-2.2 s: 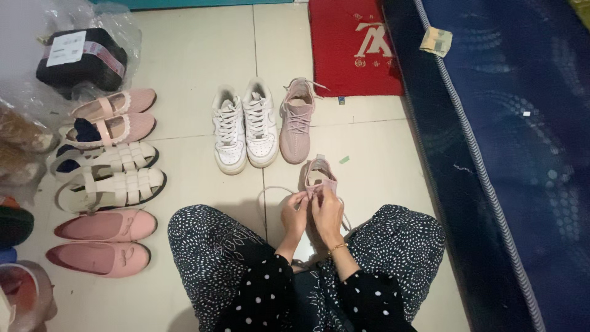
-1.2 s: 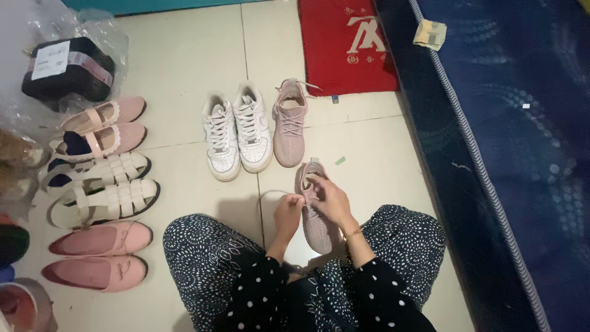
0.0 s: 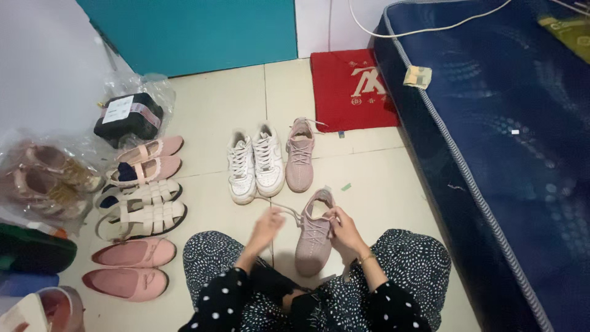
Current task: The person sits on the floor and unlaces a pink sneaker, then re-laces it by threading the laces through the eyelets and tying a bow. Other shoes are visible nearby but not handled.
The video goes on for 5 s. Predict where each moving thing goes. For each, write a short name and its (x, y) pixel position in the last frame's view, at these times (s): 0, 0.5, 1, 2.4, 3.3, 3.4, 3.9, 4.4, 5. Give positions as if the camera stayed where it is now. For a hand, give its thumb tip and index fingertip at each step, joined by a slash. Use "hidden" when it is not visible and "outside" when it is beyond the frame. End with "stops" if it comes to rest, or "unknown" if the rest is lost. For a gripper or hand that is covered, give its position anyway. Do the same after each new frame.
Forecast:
pink knit sneaker: (315, 232) (316, 237) (316, 232) (304, 252) (298, 250) stops
pink shoelace: (309, 227) (312, 232) (311, 227) (302, 246) stops
left hand: (282, 221)/(278, 214) (302, 235)/(300, 236) (273, 206)/(274, 212) (290, 247)/(293, 242) (299, 241)/(297, 244) (299, 239)/(297, 243) (297, 236)/(296, 240) (299, 236)/(301, 237) (291, 227)/(293, 215)
right hand: (331, 218)/(327, 216) (330, 216)/(325, 212) (335, 224)/(335, 222) (311, 239)/(315, 236) (311, 237)/(309, 230) (310, 236)/(308, 229) (308, 236)/(306, 230) (305, 234)/(302, 232) (306, 228)/(305, 232)

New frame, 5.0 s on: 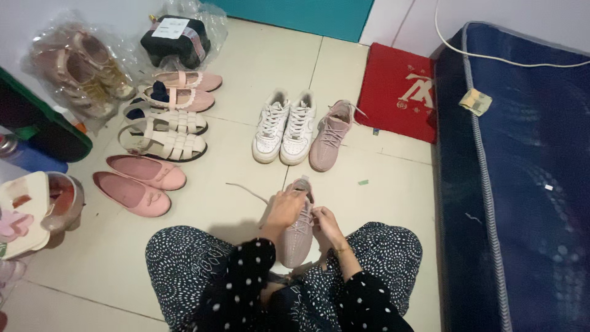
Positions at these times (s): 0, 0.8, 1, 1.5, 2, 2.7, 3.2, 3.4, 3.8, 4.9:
left hand: (299, 202)/(305, 192) (290, 203)/(292, 194) (292, 205)/(295, 198) (276, 206)/(277, 186) (259, 196)/(263, 199) (274, 174)/(281, 169) (296, 177)/(294, 173) (296, 177)/(294, 174) (293, 175)/(293, 175) (266, 196)/(268, 194)
right hand: (312, 208)/(309, 212) (337, 202)/(357, 189) (311, 211)/(311, 206) (337, 215)/(339, 208) (356, 180)/(358, 175) (327, 184)/(322, 178) (323, 180)/(319, 173) (317, 179)/(315, 178) (317, 179)/(316, 180) (332, 204)/(329, 202)

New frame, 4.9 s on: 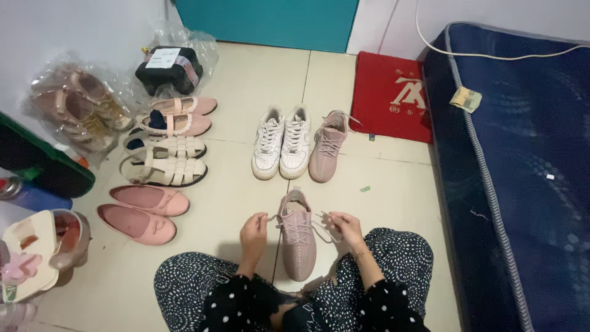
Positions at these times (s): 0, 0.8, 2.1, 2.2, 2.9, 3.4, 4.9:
left hand: (264, 215)/(266, 213) (288, 196)/(288, 192) (268, 186)/(266, 184) (255, 183)/(254, 181) (270, 199)/(271, 181) (281, 188)/(281, 187) (295, 186)/(291, 187)
right hand: (333, 217)/(329, 214) (307, 196)/(304, 196) (298, 192)/(298, 190) (299, 192)/(300, 190) stops

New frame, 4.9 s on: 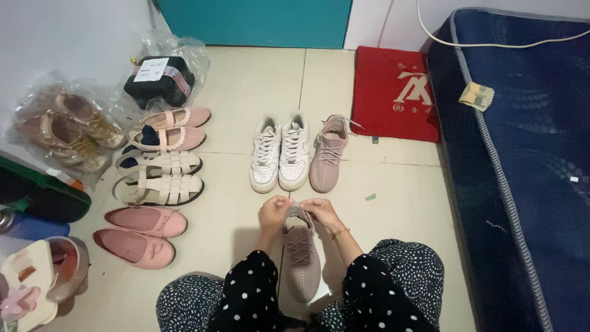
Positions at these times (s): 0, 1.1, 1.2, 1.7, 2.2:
pink knit sneaker: (301, 255) (300, 255) (301, 254) (302, 243) (303, 248)
left hand: (292, 201)/(288, 202) (294, 209)/(294, 202) (293, 210)/(292, 204) (279, 250)/(272, 240) (286, 271)/(283, 260)
right hand: (302, 205)/(300, 207) (307, 205)/(305, 205) (315, 202)/(314, 202) (361, 207)/(358, 211) (339, 253)/(338, 249)

